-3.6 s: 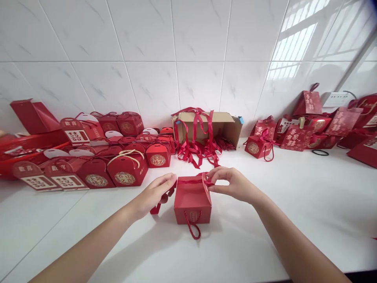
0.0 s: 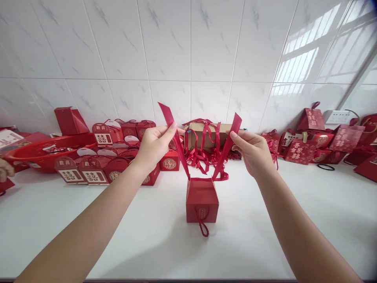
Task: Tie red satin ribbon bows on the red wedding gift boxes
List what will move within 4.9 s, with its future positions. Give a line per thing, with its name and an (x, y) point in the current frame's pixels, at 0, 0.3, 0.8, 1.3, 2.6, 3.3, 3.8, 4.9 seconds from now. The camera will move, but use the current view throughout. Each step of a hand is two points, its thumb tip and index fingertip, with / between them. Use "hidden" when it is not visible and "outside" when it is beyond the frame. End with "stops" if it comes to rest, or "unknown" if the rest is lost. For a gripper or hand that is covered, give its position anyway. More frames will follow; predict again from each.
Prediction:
red gift box with cord handle: (202, 201) (202, 201) (204, 201) (205, 208) stops
red satin ribbon: (201, 175) (201, 175) (203, 174) (204, 174) (204, 155) (202, 192) stops
left hand: (180, 124)/(184, 131) (190, 123)/(194, 128) (192, 122)/(197, 127) (197, 125)/(203, 128) (192, 149)/(185, 118) (173, 188)/(173, 186) (201, 196)/(202, 187) (202, 196)/(182, 197)
right hand: (232, 134)/(228, 136) (225, 133)/(220, 133) (228, 128)/(222, 129) (222, 130)/(218, 132) (224, 150)/(216, 150) (238, 183)/(239, 171) (211, 203)/(202, 179) (214, 196)/(228, 201)

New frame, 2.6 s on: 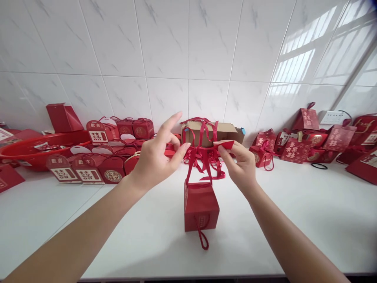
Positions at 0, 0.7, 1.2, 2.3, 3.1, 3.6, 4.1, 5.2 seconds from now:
red satin ribbon: (200, 153) (199, 191) (199, 190) (199, 193) (203, 191) (219, 177) (204, 182) (200, 176)
left hand: (188, 148)/(181, 116) (169, 187)/(170, 185) (197, 195)/(198, 186) (199, 194)/(178, 196) (196, 196)/(182, 196) (206, 182)/(204, 171) (197, 182)/(195, 171) (212, 161)/(211, 169)
right hand: (221, 148)/(212, 148) (234, 181)/(235, 170) (207, 202)/(198, 178) (210, 195)/(224, 199) (225, 185)/(230, 198) (225, 174)/(226, 187) (205, 184)/(205, 190) (203, 190)/(203, 194)

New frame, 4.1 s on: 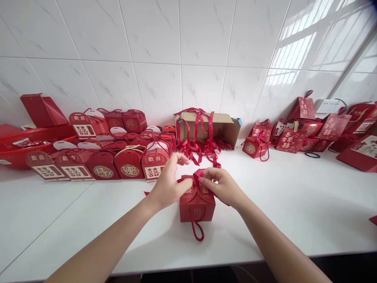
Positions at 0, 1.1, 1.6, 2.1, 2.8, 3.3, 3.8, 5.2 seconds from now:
red gift box with cord handle: (197, 202) (195, 202) (195, 202) (195, 202) (193, 203) (188, 205) (191, 208) (191, 205)
red satin ribbon: (198, 176) (194, 170) (192, 175) (191, 177) (191, 178) (197, 185) (197, 188) (190, 193)
left hand: (190, 176)/(188, 164) (205, 154)/(204, 163) (193, 176)/(191, 180) (195, 181)/(189, 179) (191, 177)/(191, 177) (192, 181)/(193, 182) (190, 184)/(193, 185) (187, 189)/(179, 191)
right hand: (198, 178)/(198, 184) (196, 184)/(197, 188) (195, 176)/(197, 185) (195, 176)/(197, 177) (193, 181)/(193, 192) (199, 179)/(194, 186) (202, 192)/(201, 173) (203, 192)/(187, 199)

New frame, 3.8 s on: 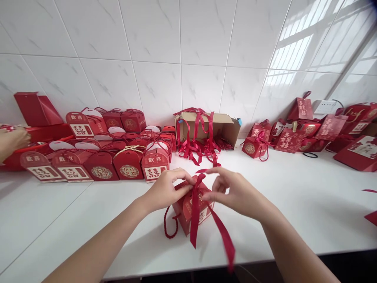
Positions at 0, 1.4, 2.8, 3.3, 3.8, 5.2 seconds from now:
red satin ribbon: (199, 189) (192, 194) (194, 188) (194, 190) (192, 191) (274, 141)
left hand: (192, 185)/(194, 186) (188, 190)/(181, 192) (196, 183)/(187, 184) (198, 190)/(192, 187) (196, 190)/(179, 189) (174, 164)/(177, 185)
right hand: (204, 193)/(203, 174) (205, 193)/(188, 201) (206, 179)/(209, 175) (206, 183)/(214, 183) (206, 184)/(215, 183) (203, 224)/(195, 168)

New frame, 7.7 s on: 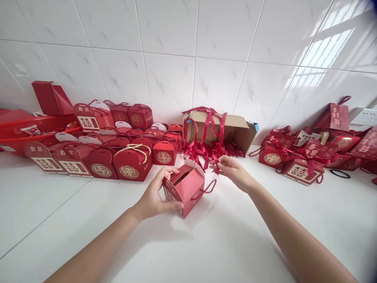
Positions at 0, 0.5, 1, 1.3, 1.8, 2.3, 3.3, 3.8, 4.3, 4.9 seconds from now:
red gift box with cord handle: (184, 190) (188, 198) (189, 199) (191, 199) (192, 199) (194, 200) (192, 210) (190, 210) (195, 216) (200, 233)
red satin ribbon: (217, 168) (215, 174) (218, 199) (217, 198) (214, 200) (211, 199) (205, 195) hidden hidden (224, 232)
left hand: (182, 203)/(172, 183) (168, 182)/(180, 171) (184, 193)/(192, 187) (183, 193)/(193, 187) (184, 192)/(193, 185) (182, 194)/(195, 178) (179, 194)/(190, 191) (183, 195)/(177, 166) (185, 198)/(186, 178) (190, 207)/(190, 195)
right hand: (217, 162)/(219, 166) (218, 179)/(220, 183) (219, 203)/(224, 209) (214, 200)/(221, 205) (214, 203)/(218, 207) (208, 199)/(211, 206) (195, 205)/(197, 212) unknown

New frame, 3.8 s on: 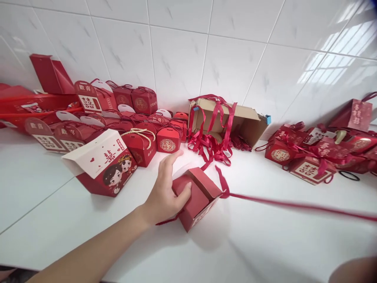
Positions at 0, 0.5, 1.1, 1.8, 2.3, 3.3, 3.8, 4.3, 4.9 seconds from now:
red gift box with cord handle: (195, 198) (200, 205) (206, 222) (207, 223) (207, 225) (208, 229) (207, 233) (210, 228) (211, 232)
red satin ribbon: hidden hidden (234, 224) (237, 224) (238, 224) (208, 187) (224, 207) (222, 204) (216, 202)
left hand: (187, 183)/(183, 152) (189, 186)/(192, 166) (195, 196)/(195, 184) (184, 177)/(189, 193) (185, 179)/(189, 194) (155, 196)/(150, 193) (201, 186)/(204, 190) unknown

